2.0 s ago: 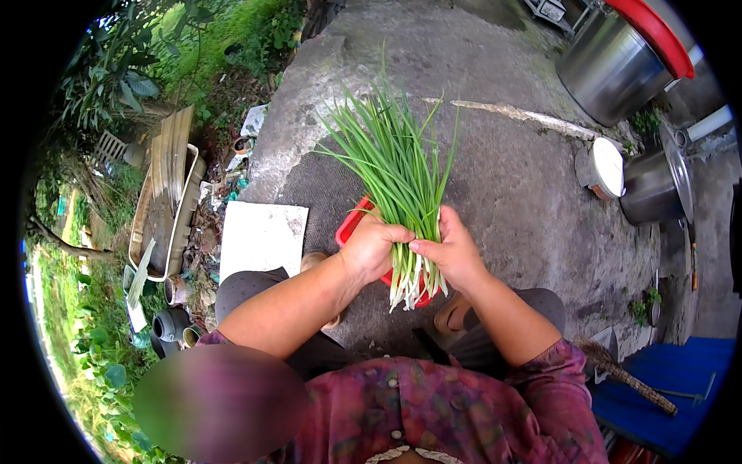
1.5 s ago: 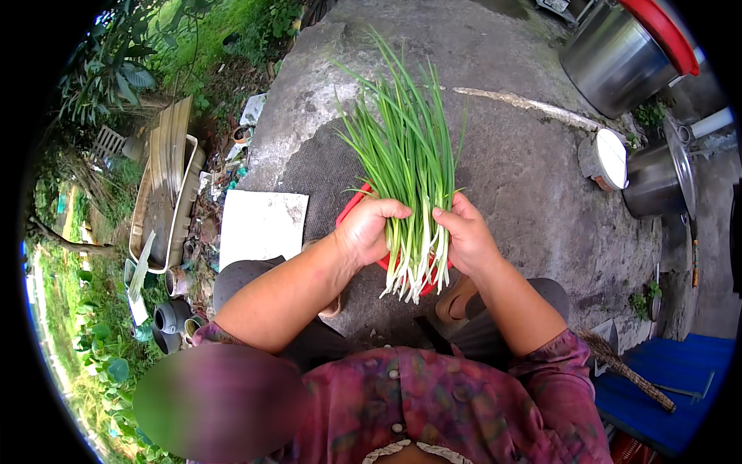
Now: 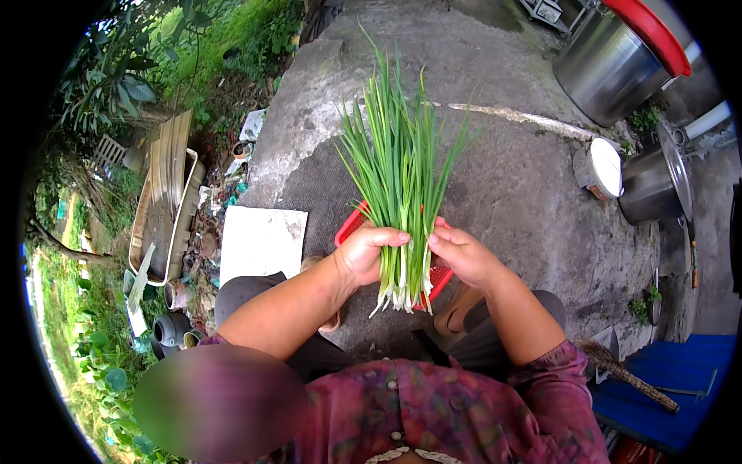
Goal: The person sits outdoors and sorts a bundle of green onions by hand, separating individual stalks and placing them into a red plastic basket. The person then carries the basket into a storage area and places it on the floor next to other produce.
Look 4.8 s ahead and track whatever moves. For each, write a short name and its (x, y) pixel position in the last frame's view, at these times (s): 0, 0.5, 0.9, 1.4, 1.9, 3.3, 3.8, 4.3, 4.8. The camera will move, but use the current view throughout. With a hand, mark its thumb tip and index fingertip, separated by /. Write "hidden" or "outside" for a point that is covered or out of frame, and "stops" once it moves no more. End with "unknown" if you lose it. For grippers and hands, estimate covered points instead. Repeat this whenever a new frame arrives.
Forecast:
large bunch of green onions: (401, 197) (400, 184) (398, 180) (414, 184) (408, 189) (395, 209) (393, 212) (390, 213) (395, 211)
left hand: (408, 234)/(434, 215) (418, 237)/(427, 217) (414, 240)/(420, 222) (422, 248)/(427, 225) (428, 248)/(429, 220) (341, 191)/(346, 172) (336, 170)/(342, 155) (338, 187)/(336, 181) (341, 176)/(340, 173)
right hand: (428, 234)/(407, 237) (420, 238)/(417, 257) (418, 255)/(428, 259) (453, 236)/(449, 211) (395, 265)/(417, 200) (412, 263)/(407, 241) (417, 265)/(413, 246) stops

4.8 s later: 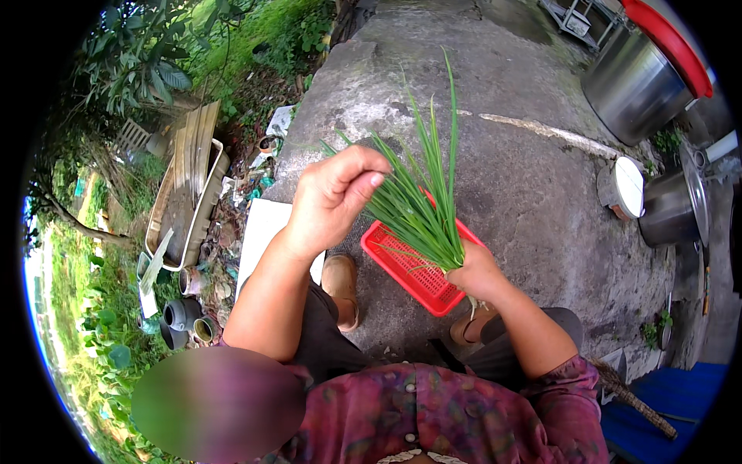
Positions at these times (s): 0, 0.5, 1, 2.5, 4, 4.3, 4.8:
large bunch of green onions: (427, 218) (435, 215) (435, 215) (435, 205) (437, 214) stops
left hand: (383, 181)/(382, 178) (395, 223)/(396, 214) (381, 191)/(375, 192) (365, 173)/(359, 165) (380, 185)/(381, 163) (371, 196)/(371, 186) (363, 177)/(360, 177)

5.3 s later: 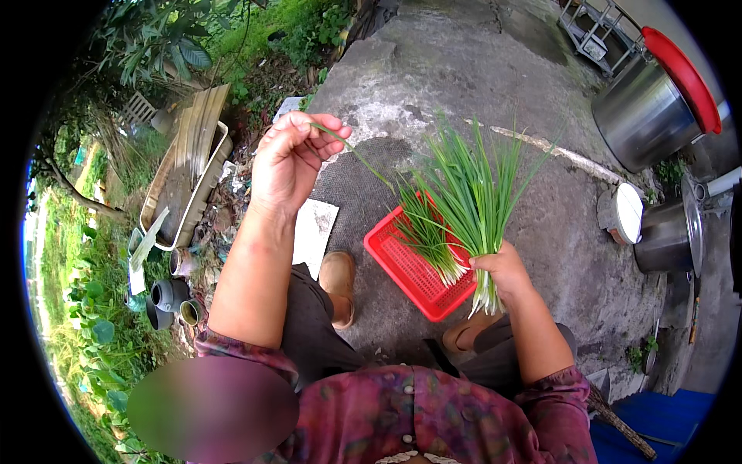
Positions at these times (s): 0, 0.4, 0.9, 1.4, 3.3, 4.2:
large bunch of green onions: (478, 211) (475, 208) (463, 215) (453, 219) (475, 201) (487, 203)
left hand: (298, 126)/(307, 128) (218, 131)/(230, 127) (420, 209)/(431, 189) (415, 194)/(399, 195) (336, 150)/(339, 144) (356, 165)/(355, 175)
right hand: (471, 260)/(469, 243) (472, 262)/(468, 241) (461, 274)/(458, 253) (454, 279)/(452, 255) (472, 265)/(470, 250) (484, 265)/(480, 252)

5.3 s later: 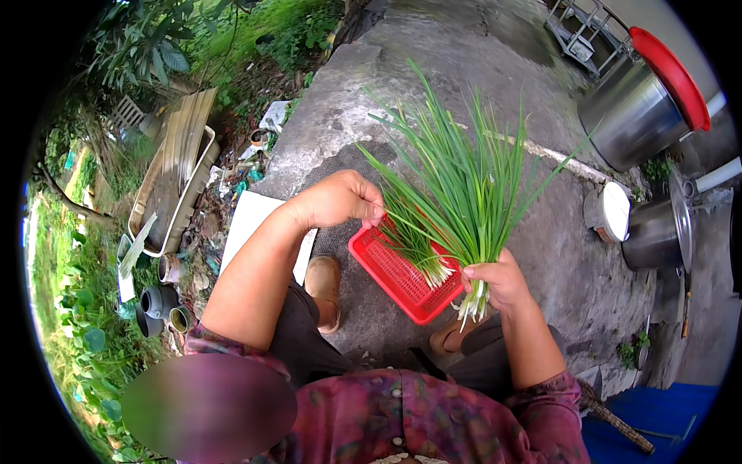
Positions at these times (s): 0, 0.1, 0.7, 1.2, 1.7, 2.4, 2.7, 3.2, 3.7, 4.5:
left hand: (381, 215)/(376, 220) (384, 197)/(380, 207) (388, 188)/(387, 188) (400, 200)/(393, 195) (399, 208)/(392, 202) (411, 220)/(406, 211) (400, 204)/(398, 194) (382, 202)/(387, 182) (434, 241)/(435, 233) (435, 257)/(437, 253)
right hand: (467, 269)/(464, 257) (464, 269)/(462, 258) (455, 273)/(452, 261) (455, 271)/(453, 261) (455, 274)/(452, 260) (456, 275)/(450, 264) (457, 273)/(450, 263) (457, 253)/(447, 247) (458, 259)/(445, 252) (458, 248)/(447, 238)

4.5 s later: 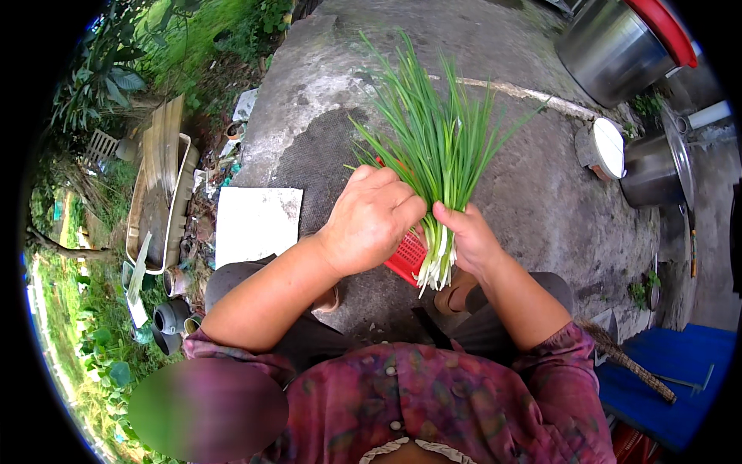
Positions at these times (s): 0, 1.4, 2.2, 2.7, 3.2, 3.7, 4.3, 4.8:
large bunch of green onions: (443, 168) (517, 147) (396, 193) (369, 223) (372, 223) (376, 212) (381, 215) (390, 226)
left hand: (406, 218)/(407, 213) (205, 172)/(199, 168) (331, 148)/(329, 125) (311, 148)/(330, 121) (308, 136)/(304, 133) (138, 166)/(142, 163) (277, 161)/(234, 65) (325, 204)/(352, 166)
right hand: (434, 204)/(421, 194) (490, 181)/(486, 168) (419, 245)/(408, 221) (418, 268)/(404, 246) (420, 268)/(406, 245) (425, 263)/(412, 236) (429, 257)/(421, 238) (453, 250)/(444, 236)

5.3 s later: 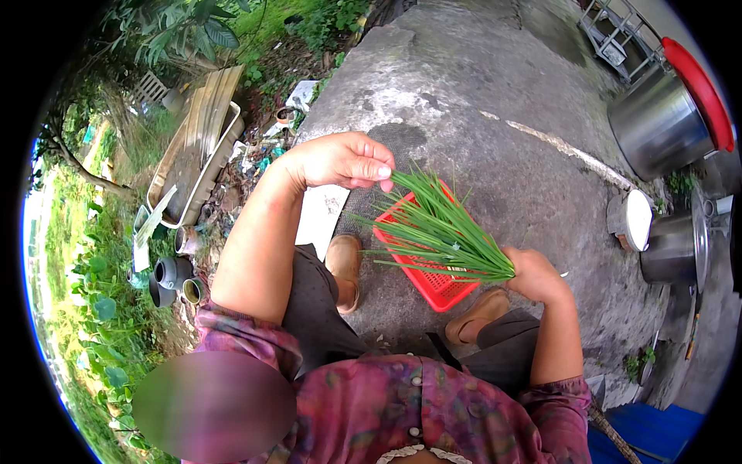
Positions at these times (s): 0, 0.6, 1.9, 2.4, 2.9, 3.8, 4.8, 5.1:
large bunch of green onions: (450, 238) (439, 218) (508, 197) (512, 197) (504, 197) (425, 226) (430, 206) (474, 156)
red plastic basket: (432, 248) (432, 248) (432, 248) (432, 248) (432, 248) (432, 248) (445, 220) (492, 179)
left hand: (392, 176)/(389, 191) (384, 101)/(387, 116) (374, 134)/(383, 122) (359, 155)/(367, 144) (358, 135)/(361, 123) (378, 157)/(379, 142) (366, 144)/(367, 132) (386, 146)/(387, 138)
right hand: (507, 278)/(502, 260) (482, 270)/(473, 246) (520, 269)/(499, 248) (518, 266)/(497, 244) (497, 247)/(489, 229) (425, 263)/(448, 240) (474, 258)/(475, 252) (526, 228)/(524, 219)

